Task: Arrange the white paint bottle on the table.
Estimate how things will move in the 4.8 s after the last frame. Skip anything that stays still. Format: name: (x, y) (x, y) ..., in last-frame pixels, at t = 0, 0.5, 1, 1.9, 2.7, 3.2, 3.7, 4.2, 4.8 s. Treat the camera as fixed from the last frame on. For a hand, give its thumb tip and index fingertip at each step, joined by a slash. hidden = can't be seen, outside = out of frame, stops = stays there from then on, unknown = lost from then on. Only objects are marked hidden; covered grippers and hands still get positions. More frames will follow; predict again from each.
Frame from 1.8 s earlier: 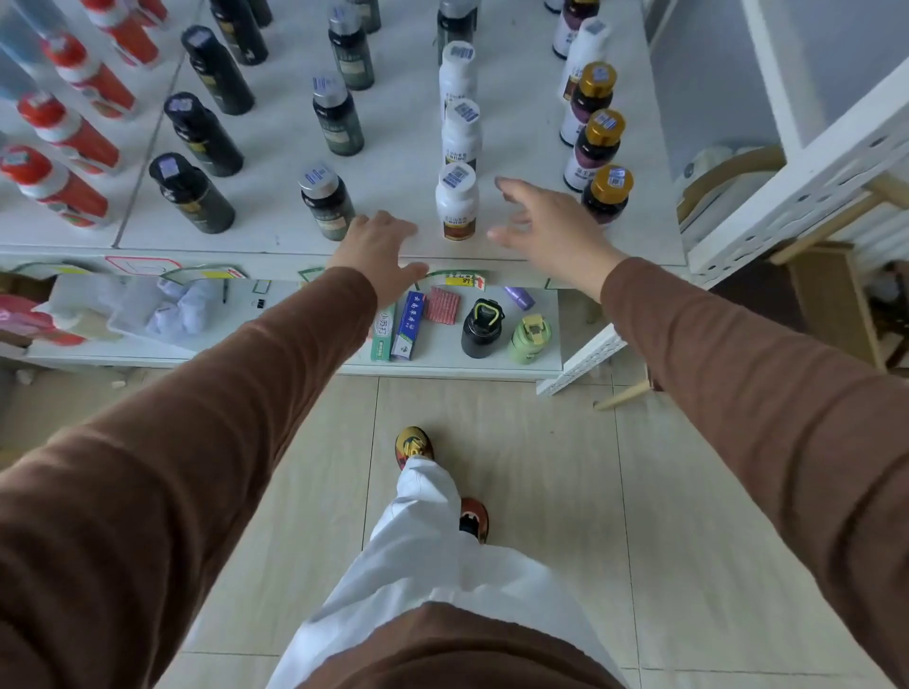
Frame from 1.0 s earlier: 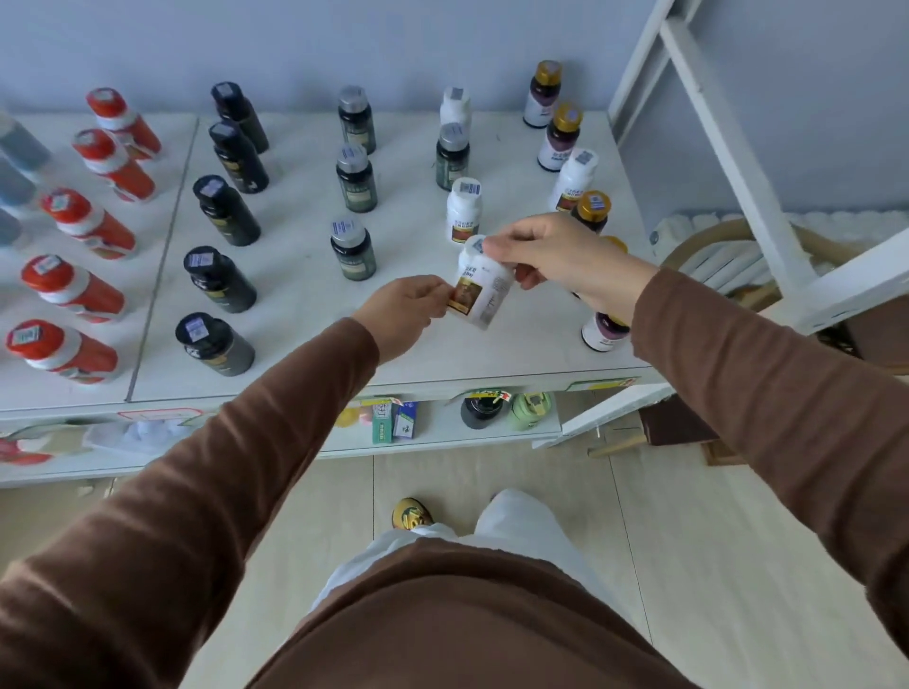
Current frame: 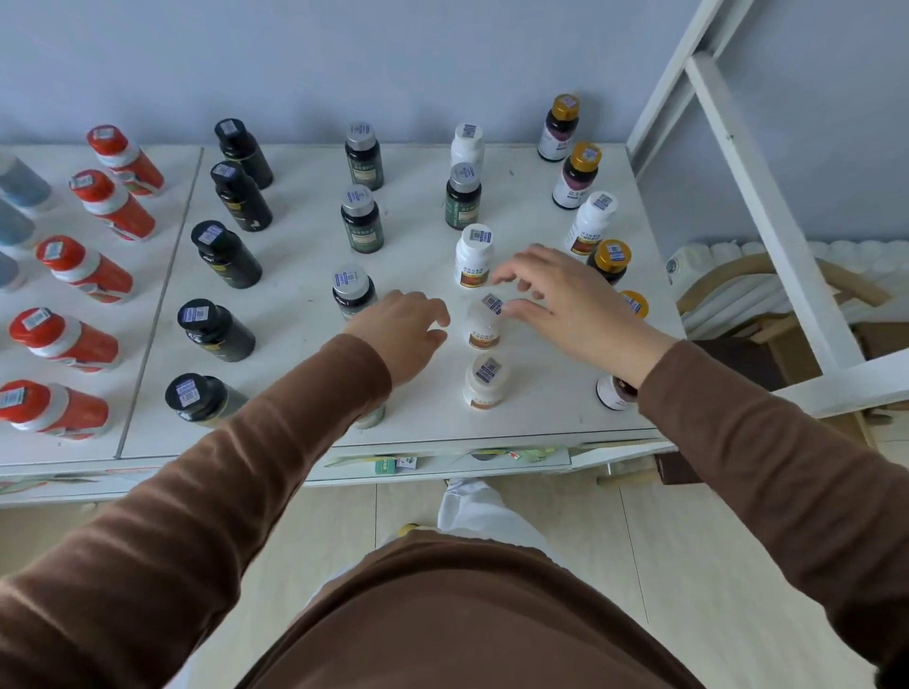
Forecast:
white bottle with brown label: (484, 320) (479, 290) (476, 262) (483, 314) stops
white bottle with brown label: (474, 256) (474, 256) (474, 256) (474, 256) (477, 203) (477, 212) (474, 251) stops
dark green bottle with silver cap: (463, 196) (463, 196) (463, 196) (463, 196) (463, 196) (463, 196) (463, 196) (463, 195) (480, 164)
left hand: (442, 323)/(446, 312) (457, 293)/(467, 300) (449, 253)/(465, 273) (438, 254)/(437, 238) (460, 180)/(472, 213) (463, 223)/(458, 217) (433, 222)/(433, 215) (429, 179)/(435, 177) (462, 159)/(467, 163)
right hand: (502, 303)/(493, 280) (481, 273)/(487, 256) (480, 209)/(488, 235) (486, 249)/(475, 228) (487, 163)/(485, 181) (489, 195)/(469, 168) (475, 237)/(459, 215) (470, 181)/(454, 164) (488, 120)/(483, 128)

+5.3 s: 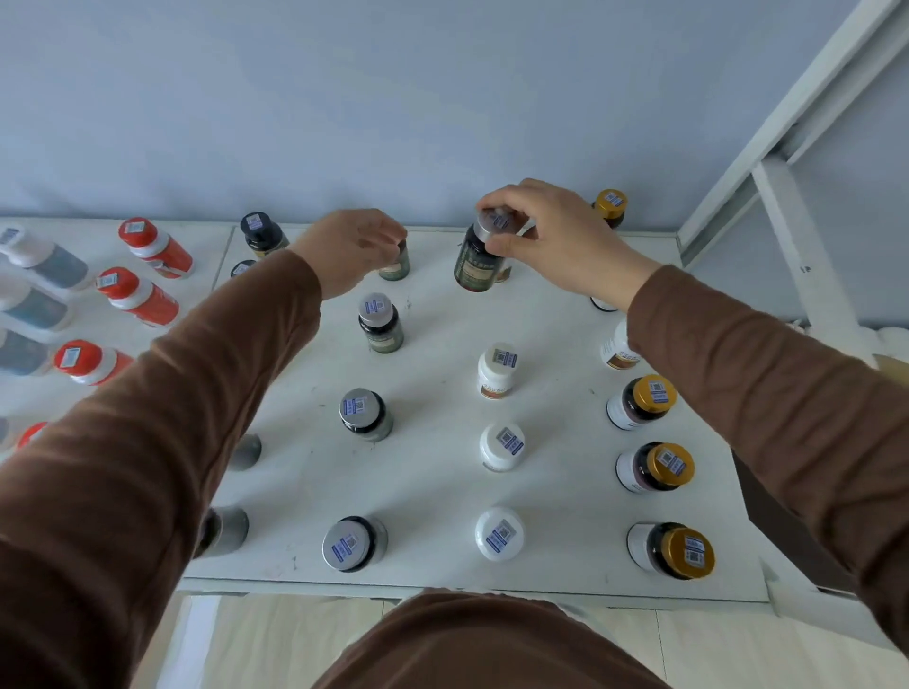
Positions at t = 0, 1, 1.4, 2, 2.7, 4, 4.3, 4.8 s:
dark green bottle with silver cap: (483, 250) (429, 233) (418, 226) (413, 426) (359, 451) (367, 454) stops
white bottle with brown label: (501, 270) (501, 270) (501, 270) (501, 270) (501, 270) (501, 270) (499, 239) (497, 228)
left hand: (391, 252)/(405, 241) (340, 271)/(346, 261) (340, 250)/(343, 243) (319, 379)/(323, 361) (292, 437)/(299, 413) (468, 263)/(465, 253) (474, 246)/(483, 251) (477, 222)/(492, 236)
right hand: (488, 241)/(481, 214) (422, 223)/(420, 201) (414, 217)/(411, 195) (412, 435)/(401, 395) (358, 449)/(339, 418) (517, 245)/(490, 221) (508, 223)/(500, 211) (506, 187)/(513, 201)

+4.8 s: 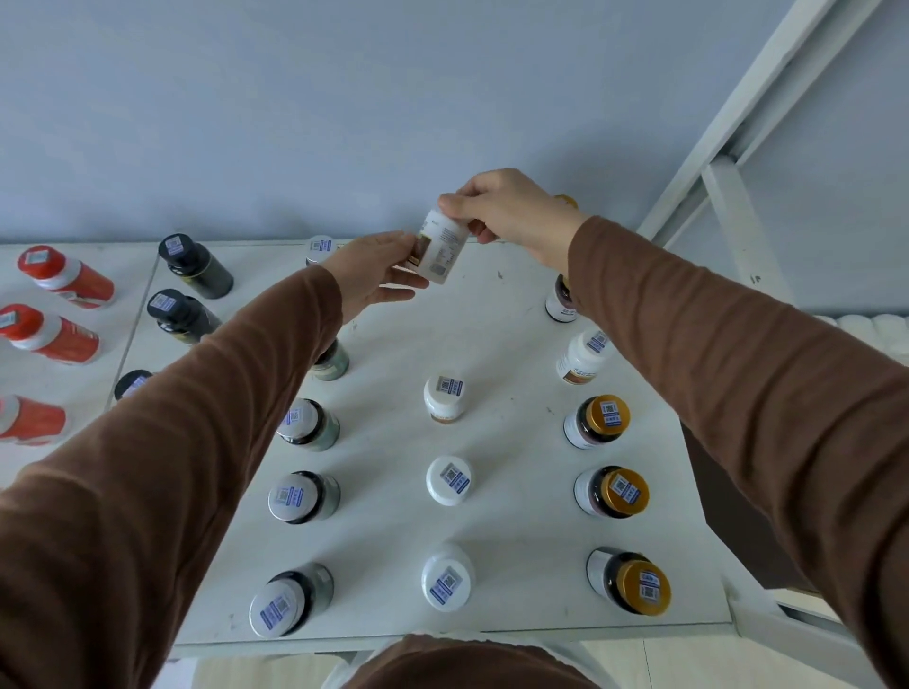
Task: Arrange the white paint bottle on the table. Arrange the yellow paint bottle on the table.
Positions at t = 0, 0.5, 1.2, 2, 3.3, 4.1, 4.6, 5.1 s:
white bottle with brown label: (438, 244) (442, 267) stops
left hand: (415, 239)/(433, 253) (407, 281)/(410, 267) (419, 354)/(424, 328) (574, 650)/(568, 601) (586, 644)/(574, 582) (579, 575)/(591, 579) (576, 562)/(577, 529) (575, 505)/(576, 476)
right hand: (442, 201)/(454, 214) (451, 258)/(428, 241) (480, 358)/(468, 324) (681, 649)/(674, 604) (682, 631)/(682, 588) (654, 560)/(639, 531) (644, 608)/(608, 563) (630, 517)/(610, 464)

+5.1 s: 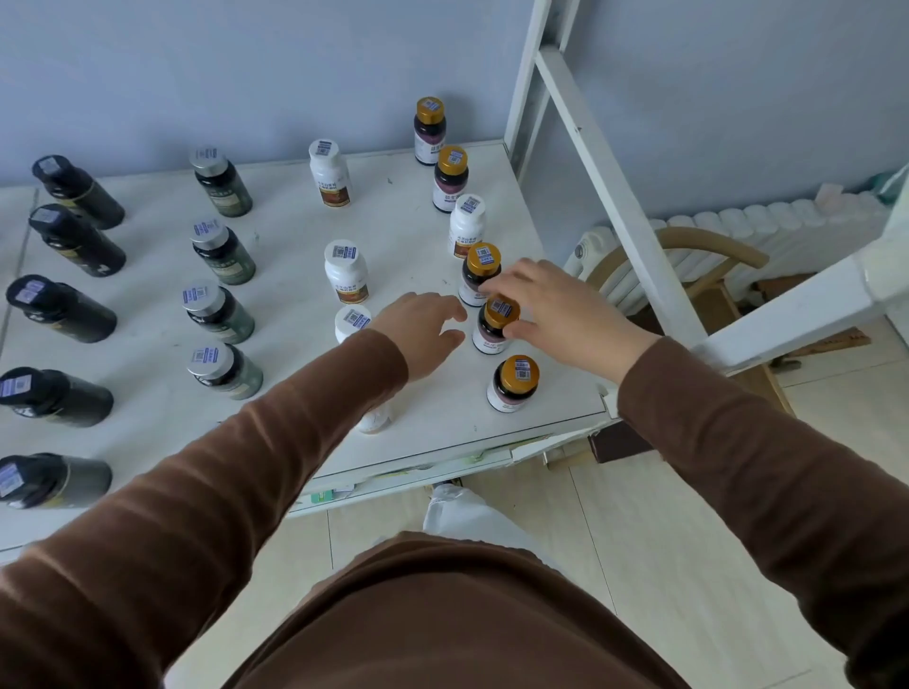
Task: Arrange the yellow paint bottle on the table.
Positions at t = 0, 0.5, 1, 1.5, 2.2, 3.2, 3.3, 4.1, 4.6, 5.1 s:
white bottle with brown label: (466, 224) (466, 224) (466, 224) (466, 224) (466, 224) (466, 224) (466, 224) (462, 196) (454, 156) (366, 155)
dark bottle with yellow cap: (494, 324) (482, 283) (484, 294) (494, 319) stops
dark bottle with yellow cap: (479, 273) (479, 273) (479, 273) (479, 273) (472, 223) (479, 245) (479, 253) (478, 263) stops
left hand: (460, 324)/(463, 310) (453, 278)/(467, 289) (462, 301)/(464, 295) (449, 296)/(451, 282) (444, 213)/(452, 235) (436, 248)/(441, 238) (429, 249)/(433, 239) (427, 207)/(428, 203) (425, 162)/(441, 182) (327, 182)/(338, 178)
right hand: (505, 324)/(484, 286) (488, 239)/(492, 245) (494, 275)/(481, 249) (489, 314)/(477, 286) (476, 180)/(481, 189) (482, 236)/(471, 204) (482, 249)/(471, 216) (459, 176)/(460, 171) (460, 111)/(481, 151) (363, 167)/(363, 143)

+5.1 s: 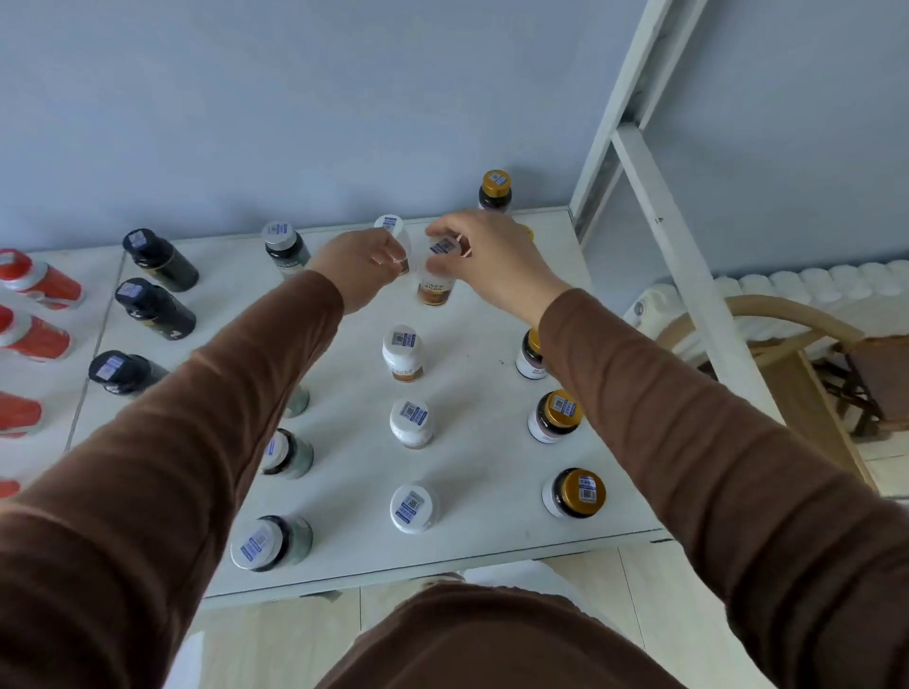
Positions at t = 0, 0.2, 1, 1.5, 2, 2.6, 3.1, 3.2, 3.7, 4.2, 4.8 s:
white bottle with brown label: (439, 271) (402, 283) (405, 260) (405, 260) (405, 260) (405, 260) (405, 260) (405, 260) hidden hidden hidden
dark bottle with yellow cap: (525, 233) (525, 233) (525, 233) (511, 255) (508, 230) (512, 250) (524, 289) stops
dark bottle with yellow cap: (494, 193) (494, 193) (494, 193) (494, 193) (494, 193) (494, 193) (494, 193) (494, 193) (493, 201) (500, 203) (526, 206)
left hand: (391, 268)/(402, 263) (361, 278)/(364, 270) (421, 246)/(425, 232) (477, 269)/(478, 259) (481, 215)/(496, 238) (505, 257)/(504, 249) (486, 274)/(486, 257) (488, 270)/(486, 251) (480, 221)/(475, 203) (471, 213)/(464, 203) (507, 173)/(521, 218)
right hand: (430, 261)/(431, 233) (400, 282)/(400, 256) (497, 226)/(487, 208) (526, 250)/(503, 225) (521, 184)/(523, 207) (523, 220)/(507, 203) (531, 287)/(513, 259) (520, 278)/(511, 241) (517, 196)/(498, 166) (494, 186)/(507, 171) (535, 150)/(539, 184)

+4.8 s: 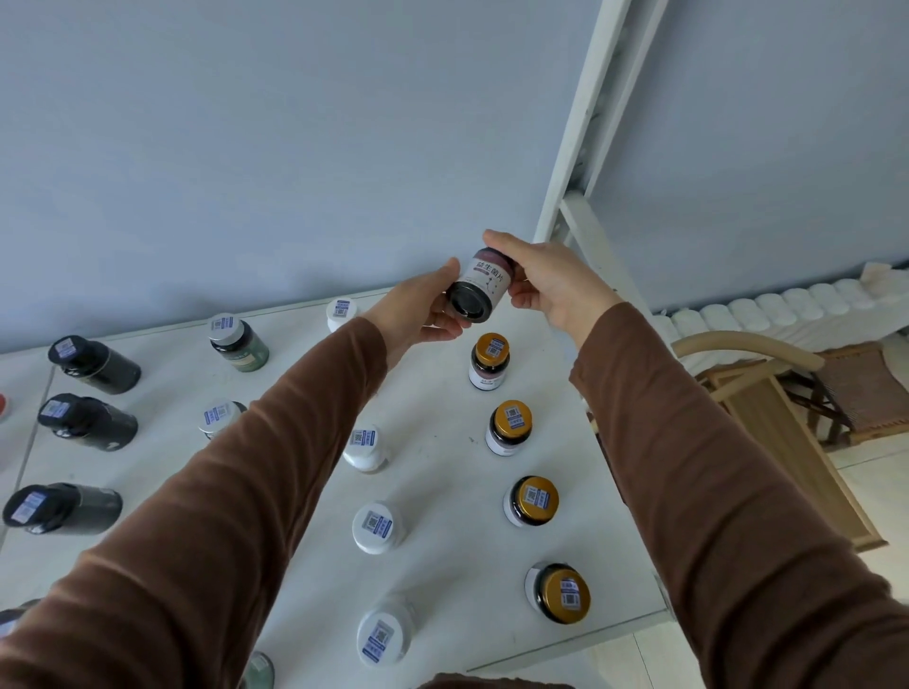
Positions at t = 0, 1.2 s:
left hand: (456, 260)/(476, 300) (432, 319)/(428, 304)
right hand: (482, 234)/(491, 264) (465, 301)/(468, 269)

